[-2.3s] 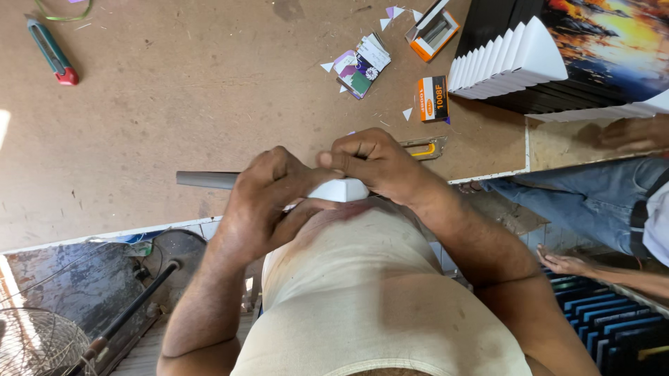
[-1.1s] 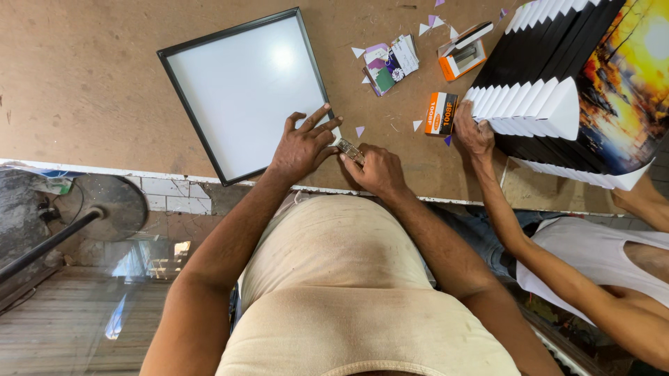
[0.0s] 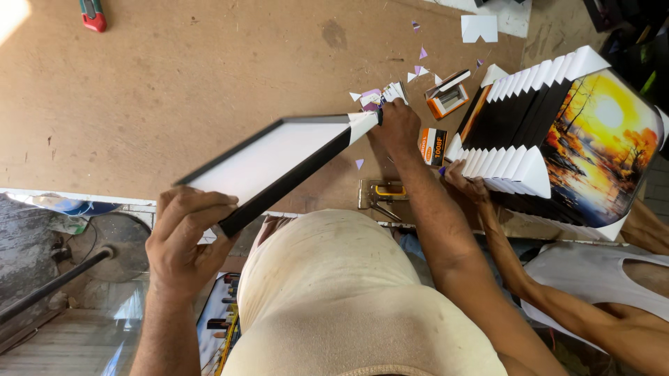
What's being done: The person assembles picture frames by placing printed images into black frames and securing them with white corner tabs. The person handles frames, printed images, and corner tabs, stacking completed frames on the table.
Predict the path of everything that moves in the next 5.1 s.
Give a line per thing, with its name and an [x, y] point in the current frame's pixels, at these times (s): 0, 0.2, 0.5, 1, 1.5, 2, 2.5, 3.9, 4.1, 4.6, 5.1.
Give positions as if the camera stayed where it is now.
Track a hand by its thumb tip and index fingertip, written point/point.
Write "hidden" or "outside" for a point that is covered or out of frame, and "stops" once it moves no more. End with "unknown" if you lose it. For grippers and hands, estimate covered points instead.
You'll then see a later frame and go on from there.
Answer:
black frame with sunset tree print: [277, 167] [272, 187] [265, 184] [263, 189] [259, 201] [251, 172] [245, 146] [234, 147] [230, 146] [236, 151] [251, 180]
metal and yellow staple gun: [383, 197] [383, 197] [383, 197] [383, 197] [383, 197] [383, 197] [366, 201] stops
closed orange and black staple box: [433, 146] [433, 146] [433, 146] [433, 146] [433, 146] [433, 146] [433, 146] [493, 150] [544, 159] [540, 163] [548, 168]
white corner tab: [362, 124] [361, 154] [369, 174] [363, 162] [358, 150] [353, 140] [272, 81] [272, 81] [271, 71] [278, 101] hidden
white corner tab: hidden [390, 94] [432, 82] [308, 156] [322, 189] [295, 154] [320, 171] [309, 178] [313, 171] [343, 122] [349, 164]
left hand: [238, 222]/[227, 213] [248, 201]/[232, 190] [281, 185]/[264, 150] [299, 172]/[274, 128] [308, 210]/[294, 189] [296, 174]/[287, 146] [325, 186]/[318, 179] [217, 226]/[213, 217] [215, 229]/[214, 219] [211, 200]/[195, 183] [232, 182]/[219, 172]
right hand: [369, 118]/[384, 111] [384, 110]/[392, 105] [453, 96]/[450, 96] [332, 170]/[341, 146] [324, 182]/[323, 175] [361, 174]/[369, 168] [362, 212]/[375, 207] [488, 158]/[503, 160] [536, 162]/[553, 167] [529, 163]/[548, 165] [388, 139]/[403, 127]

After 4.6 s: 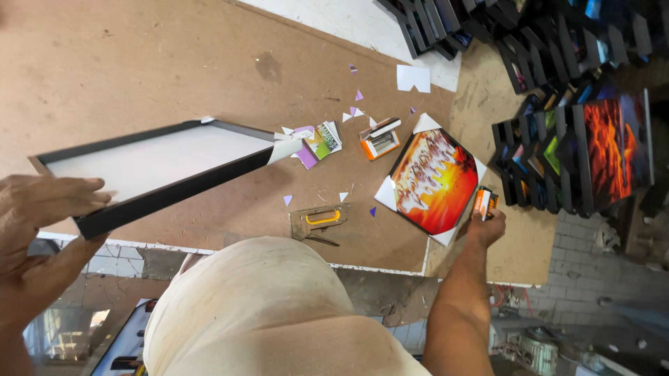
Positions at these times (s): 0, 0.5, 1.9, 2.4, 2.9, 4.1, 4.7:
black frame with sunset tree print: [162, 167] [168, 203] [169, 201] [159, 204] [185, 189] [209, 166] [201, 167]
metal and yellow staple gun: [319, 221] [319, 221] [319, 221] [319, 221] [319, 221] [297, 222] [306, 229]
white corner tab: [207, 120] hidden hidden hidden hidden [119, 132] [119, 132]
white corner tab: [284, 148] [279, 197] hidden hidden hidden [86, 133] [86, 133]
white corner tab: hidden hidden [198, 180] [222, 203] [234, 189] [284, 205] [274, 209]
left hand: [115, 223]/[93, 203] [127, 210]/[107, 198] [181, 201]/[141, 145] [201, 219]/[177, 205] [223, 209]/[223, 180] [286, 223]/[281, 210] [166, 250]/[158, 240]
right hand: [477, 202]/[494, 206] [341, 167]/[356, 156] [237, 191]/[247, 179] [230, 208]/[240, 193] [304, 192]/[313, 187] [288, 226]/[307, 229] [307, 159]/[327, 150]

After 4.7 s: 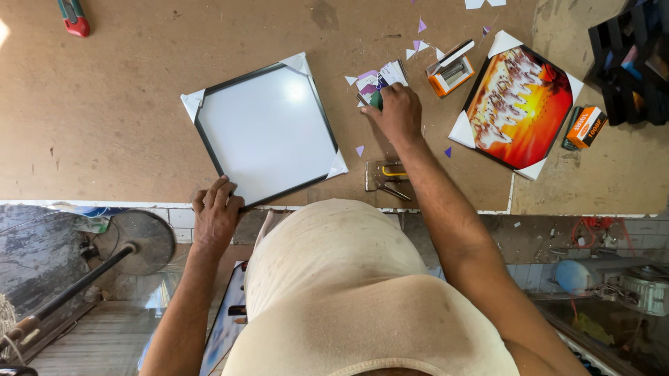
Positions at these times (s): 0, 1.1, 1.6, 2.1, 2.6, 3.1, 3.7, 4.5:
black frame with sunset tree print: [266, 131] [271, 174] [262, 185] [254, 162] [240, 131] [238, 130] [247, 130] [466, 98]
metal and yellow staple gun: [388, 176] [388, 176] [388, 176] [388, 176] [372, 176] [341, 169] [355, 173] [416, 185]
white corner tab: [192, 102] [141, 188] [154, 187] [139, 198] [228, 207] [228, 207] [228, 207] hidden
white corner tab: [338, 165] hidden hidden [356, 122] [269, 57] [269, 57] [269, 57] hidden
white corner tab: [378, 87] [309, 153] [323, 175] [305, 149] [321, 153] [322, 156] [324, 159] hidden
left hand: [247, 211]/[240, 202] [302, 166]/[271, 120] [312, 195]/[298, 176] [302, 175]/[294, 145] [326, 169]/[318, 163] [326, 172]/[319, 162] [320, 180]/[313, 157] [426, 94]/[414, 87]
right hand: [366, 110]/[386, 98] [339, 160]/[349, 142] [334, 173]/[337, 162] [363, 149]/[372, 141] [373, 188]/[381, 174] [336, 182]/[356, 177] [344, 186]/[369, 177] [510, 172]/[507, 150]

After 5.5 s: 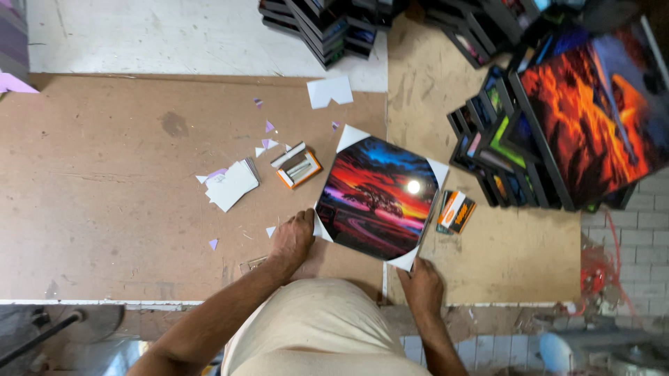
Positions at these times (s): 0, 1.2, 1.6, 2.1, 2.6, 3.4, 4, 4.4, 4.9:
black frame with sunset tree print: [378, 198] [380, 172] stops
black frame with tropical beach print: hidden [127, 100] [121, 241] [80, 278] [35, 271] outside [17, 266] [36, 273] [53, 241]
white corner tab: hidden hidden [245, 164] [257, 166] outside [142, 240] [91, 240] [102, 273] [122, 233]
left hand: [306, 226]/[308, 218] outside outside [25, 297]/outside [75, 270]/[47, 235] [75, 280]/[36, 228] [73, 271]/[41, 255] [89, 292]/[71, 254] [116, 258]/[109, 235]
right hand: [399, 266]/[411, 261] [424, 284]/[451, 278] [256, 196]/[264, 180] [268, 170]/[272, 167] outside [155, 248]/[169, 233] [144, 253]/[149, 239] [114, 248]/[140, 264] [275, 241]/[278, 221]

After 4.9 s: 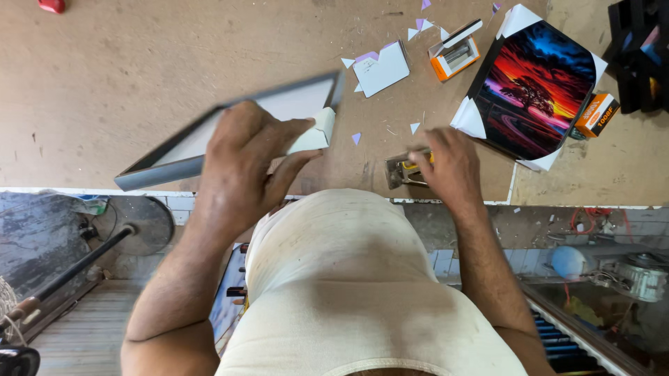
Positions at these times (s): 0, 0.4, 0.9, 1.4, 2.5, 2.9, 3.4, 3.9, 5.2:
black frame with tropical beach print: [235, 134] [243, 121] [242, 123] [242, 123] [235, 185] [239, 185] [225, 168] [221, 170] [245, 153]
metal and yellow staple gun: [408, 170] [395, 178] [347, 157] [355, 166] [377, 172] stops
white corner tab: [316, 132] [331, 144] [330, 144] [331, 150] [329, 141] [334, 151] [345, 157] hidden [363, 121]
white corner tab: [382, 70] [382, 70] [382, 70] [382, 70] [377, 75] [382, 74] [393, 84] [356, 129] [295, 137]
left hand: [309, 160]/[301, 132] [335, 159]/[327, 151] [336, 162]/[325, 152] [328, 177]/[323, 152] [219, 189]/[198, 179] [223, 193]/[195, 178] [252, 164]/[215, 129] [287, 172]/[238, 119] [295, 167]/[287, 132]
right hand: [413, 160]/[423, 138] [402, 197]/[407, 177] [348, 168]/[362, 162] [350, 174]/[372, 169] [376, 84]/[409, 67] [396, 79]/[408, 83] [413, 80]/[418, 84] [369, 138]/[389, 123] [378, 125]/[382, 125]

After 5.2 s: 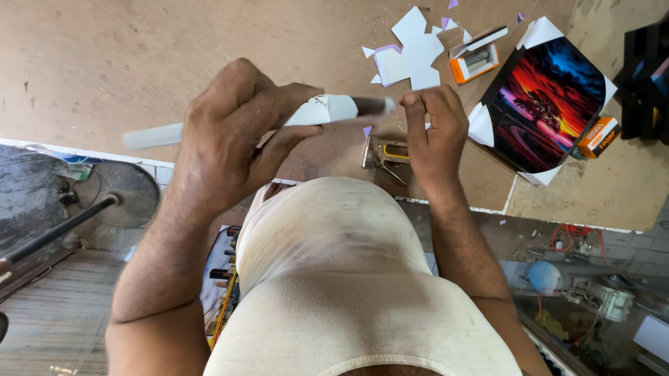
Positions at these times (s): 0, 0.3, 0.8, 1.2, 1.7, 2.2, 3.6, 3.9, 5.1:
black frame with tropical beach print: [261, 121] [242, 100] [246, 96] [246, 96] [256, 91] [256, 123] [255, 174] [262, 154] [250, 93]
metal and yellow staple gun: [387, 156] [377, 156] [348, 150] [339, 145] [387, 172] [387, 172] [387, 172] [387, 172] [354, 141]
white corner tab: [389, 104] [293, 20] [293, 20] [293, 20] [293, 20] [282, 54] hidden hidden [166, 59]
white corner tab: [324, 110] [329, 137] [332, 133] [332, 130] [340, 131] [382, 112] hidden hidden hidden
white corner tab: [422, 65] [422, 65] [422, 65] [422, 65] [422, 65] [427, 60] [330, 176] [328, 148] [337, 123]
left hand: [317, 142]/[313, 103] [333, 155]/[327, 142] [336, 153]/[326, 141] [335, 152]/[326, 140] [258, 183]/[243, 168] [244, 192]/[239, 181] [330, 196]/[311, 160] [329, 165]/[323, 120] [339, 144]/[330, 134]
right hand: [395, 112]/[398, 113] [373, 181]/[383, 154] [346, 162]/[369, 164] [336, 160]/[358, 160] [408, 120]/[427, 118] [424, 81]/[437, 76] [340, 146]/[335, 148] [358, 110]/[363, 122] [345, 149]/[363, 150]

